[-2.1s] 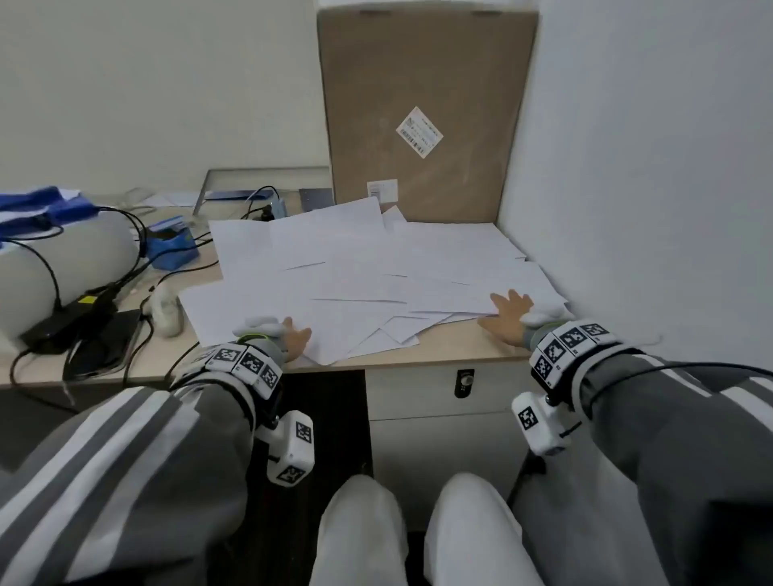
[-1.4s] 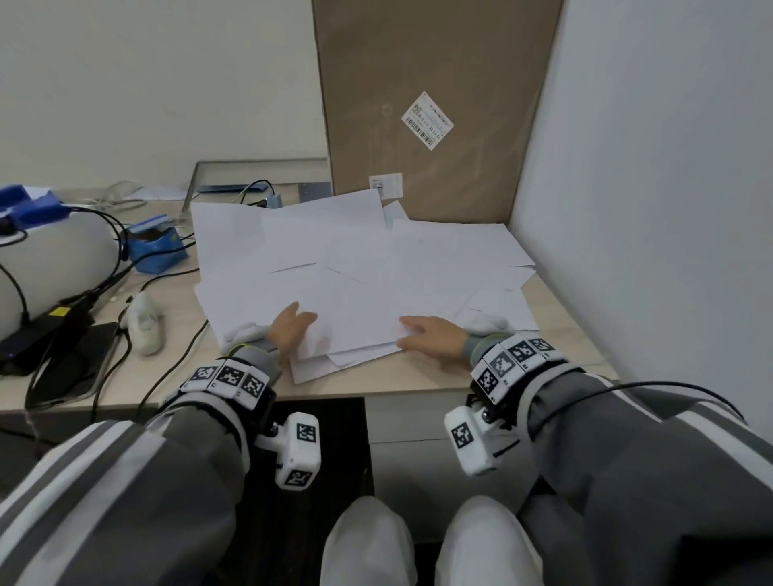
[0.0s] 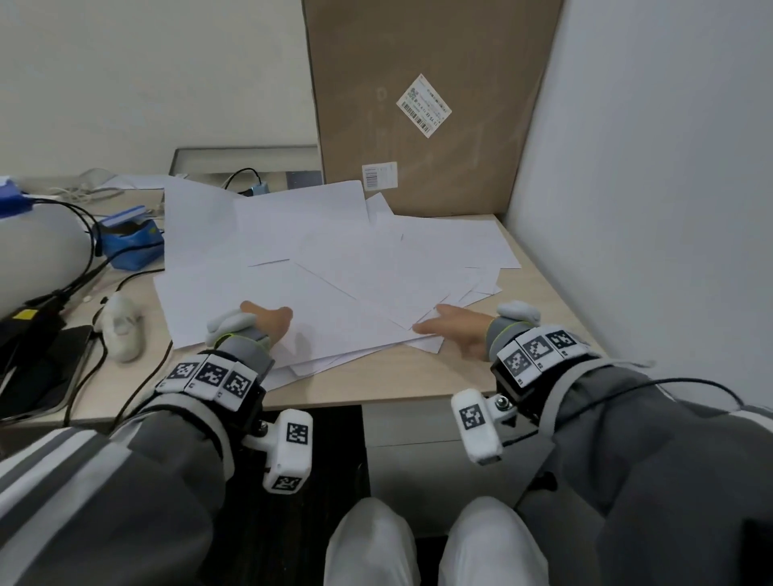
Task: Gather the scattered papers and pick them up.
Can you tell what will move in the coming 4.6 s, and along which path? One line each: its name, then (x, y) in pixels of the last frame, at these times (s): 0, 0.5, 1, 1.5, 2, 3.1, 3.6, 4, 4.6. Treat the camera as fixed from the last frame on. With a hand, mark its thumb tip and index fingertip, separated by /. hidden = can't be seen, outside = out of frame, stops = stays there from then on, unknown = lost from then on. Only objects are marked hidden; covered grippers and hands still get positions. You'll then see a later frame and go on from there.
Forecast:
bunch of white paper sheets: (362, 288) (367, 287) (366, 280) (366, 285) (383, 273) (359, 220) (354, 222) (369, 267) (376, 293)
loose white paper sheets: (242, 242) (238, 243) (241, 243) (239, 245) (237, 241) (210, 235) (199, 225) stops
left hand: (283, 312)/(260, 319) (301, 316)/(282, 322) (301, 301)/(297, 304) (301, 309)/(303, 319) (339, 300)/(337, 301) (311, 278)/(296, 278) (292, 294)/(283, 287) (312, 304)/(319, 305) (302, 321)/(297, 317)
right hand: (412, 327)/(439, 309) (406, 323)/(421, 317) (414, 307)/(419, 311) (433, 324)/(427, 319) (434, 328)/(425, 321) (443, 195)/(424, 232) (459, 201)/(456, 214) (431, 280)/(433, 271) (446, 307)/(446, 297)

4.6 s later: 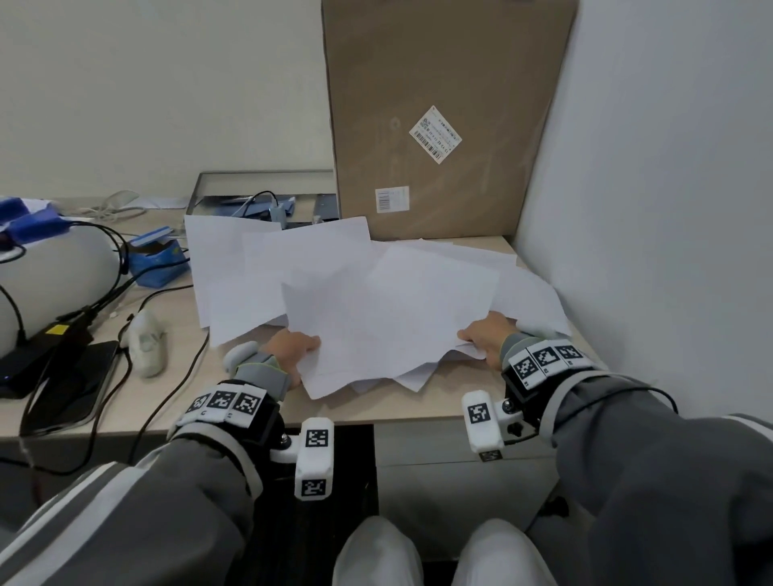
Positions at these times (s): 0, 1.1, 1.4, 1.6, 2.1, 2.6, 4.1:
bunch of white paper sheets: (389, 314) (387, 210) (375, 186) (374, 250) (372, 244) (382, 330) (391, 234)
left hand: (317, 341)/(312, 337) (307, 277)/(311, 271) (307, 263)/(313, 256) (320, 277)/(323, 272) (301, 244)/(297, 238) (317, 280)/(313, 277) (343, 265)/(335, 262)
right hand: (457, 330)/(456, 319) (450, 273)/(447, 261) (437, 258)/(430, 247) (433, 273)/(429, 266) (459, 225)/(457, 220) (443, 308)/(443, 300) (472, 219)/(478, 239)

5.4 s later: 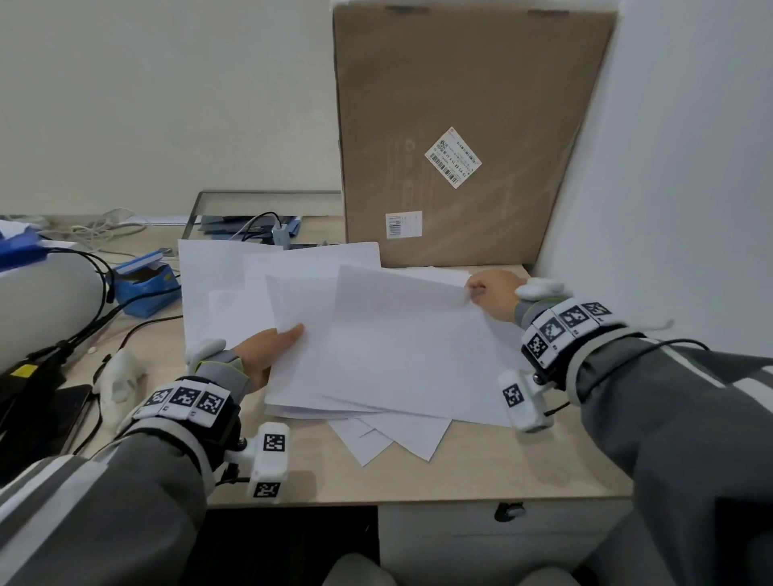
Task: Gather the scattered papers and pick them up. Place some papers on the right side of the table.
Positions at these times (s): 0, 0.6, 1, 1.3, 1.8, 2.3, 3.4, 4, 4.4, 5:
bunch of white paper sheets: (399, 344) (368, 276) (367, 302) (366, 265) (367, 293) (370, 300) (356, 298) (363, 307) (369, 312) (574, 297)
left hand: (303, 325)/(310, 340) (299, 289)/(306, 277) (306, 317)/(306, 304) (301, 279)/(302, 263) (300, 303)/(302, 288) (306, 311)/(302, 292) (310, 320)/(306, 303) (309, 319)/(313, 298) (321, 337)/(321, 317) (464, 318)/(455, 303)
right hand: (477, 291)/(463, 301) (447, 294)/(495, 262) (447, 315)/(454, 282) (462, 269)/(508, 229) (459, 270)/(459, 268) (477, 288)/(464, 283) (439, 312)/(457, 288) (428, 317)/(423, 303) (433, 345)/(435, 332) (612, 352)/(601, 347)

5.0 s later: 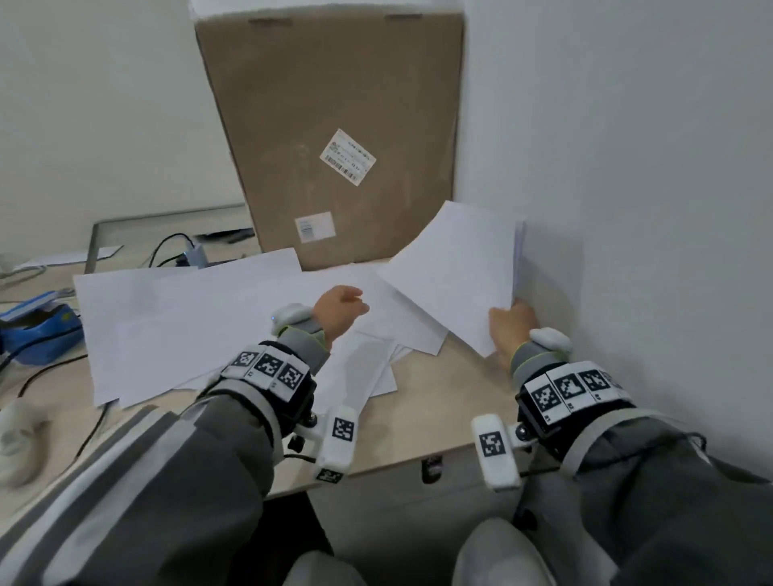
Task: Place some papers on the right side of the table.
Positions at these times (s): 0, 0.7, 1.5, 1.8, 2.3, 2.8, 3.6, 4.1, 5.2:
bunch of white paper sheets: (461, 268) (499, 290) (517, 333) (508, 343) (487, 363) (430, 346) stops
bunch of white paper sheets: (350, 314) (356, 313) (315, 332) (305, 334) (305, 334) (305, 334) (271, 332) (266, 319) (338, 248)
loose white paper sheets: (187, 324) (187, 321) (131, 332) stops
left hand: (367, 304)/(360, 292) (394, 363)/(374, 347) (357, 346)/(327, 351) (452, 348)/(451, 346) (443, 375)/(425, 366) (347, 352)/(332, 337) (290, 399)/(273, 368) (278, 384)/(258, 362) (264, 352)/(256, 362)
right hand: (497, 311)/(491, 308) (521, 327)/(517, 316) (517, 366)/(517, 361) (476, 367)/(472, 356) (528, 346)/(548, 332) (397, 359)/(410, 349) (336, 332)/(341, 339) (324, 332)/(333, 318) (404, 275)/(413, 265)

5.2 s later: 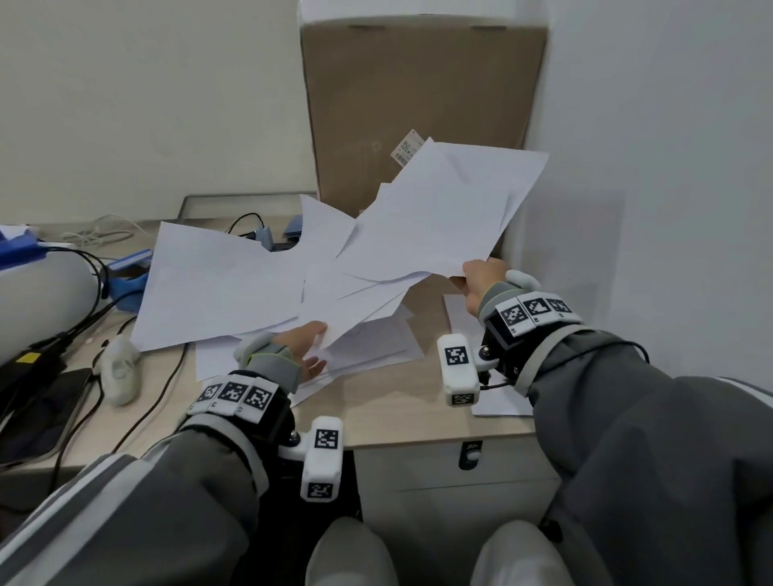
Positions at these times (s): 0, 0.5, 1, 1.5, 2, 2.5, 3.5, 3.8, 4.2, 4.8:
bunch of white paper sheets: (411, 236) (434, 237) (387, 254) (363, 285) (352, 324) (348, 282) (340, 255) (339, 275) (338, 278) (325, 279)
left hand: (329, 324)/(319, 333) (355, 308)/(361, 298) (291, 312)/(300, 316) (274, 341)/(282, 335) (288, 357)/(286, 357) (284, 339)/(287, 327) (282, 271)/(276, 262) (283, 289)/(283, 274) (279, 293)/(274, 278) (265, 286)/(261, 276)
right hand: (464, 270)/(472, 262) (484, 274)/(484, 264) (443, 293)/(441, 287) (432, 310)/(426, 305) (416, 344)/(420, 335) (420, 324)/(419, 314) (410, 270)/(410, 261) (412, 278)/(418, 262) (418, 282)/(415, 271) (380, 169)/(375, 171)

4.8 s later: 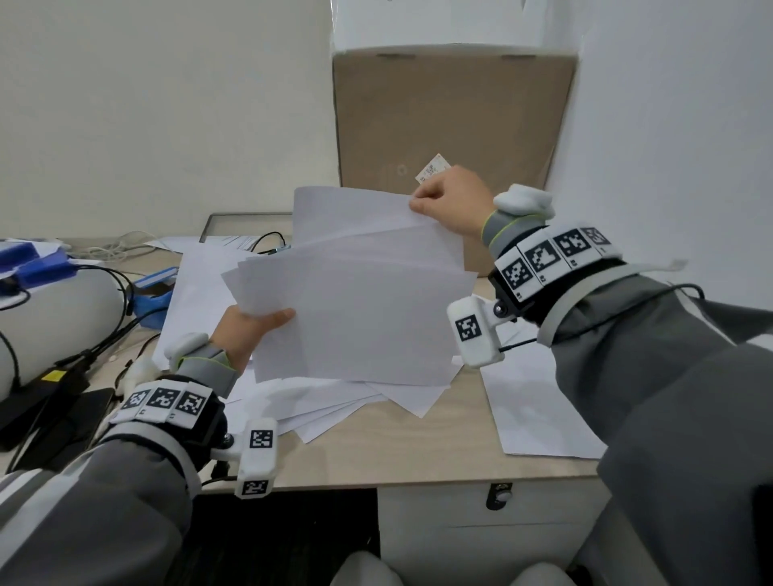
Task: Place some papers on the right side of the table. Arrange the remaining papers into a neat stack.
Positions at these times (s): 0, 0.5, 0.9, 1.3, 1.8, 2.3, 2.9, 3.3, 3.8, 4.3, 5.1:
bunch of white paper sheets: (356, 308) (330, 350) (368, 332) (360, 334) (370, 327) (368, 337) (376, 324) (490, 280) (525, 366) (542, 377) (540, 385)
left hand: (291, 311)/(288, 301) (274, 352)/(260, 359) (280, 328)/(290, 344) (307, 344)/(303, 333) (310, 337)/(308, 321) (307, 351)/(307, 328) (324, 338)/(316, 332) (426, 316)/(428, 326) (479, 382)/(477, 369) (506, 353)/(504, 367) (454, 338)/(437, 329)
right hand: (413, 197)/(408, 199) (542, 213)/(530, 213) (469, 311)/(462, 316) (443, 340)/(448, 327) (448, 320)/(443, 313) (441, 312)/(444, 301) (455, 334)/(449, 322) (532, 338)/(537, 338) (608, 366)/(650, 328) (537, 399)/(543, 378) (543, 399)/(551, 399)

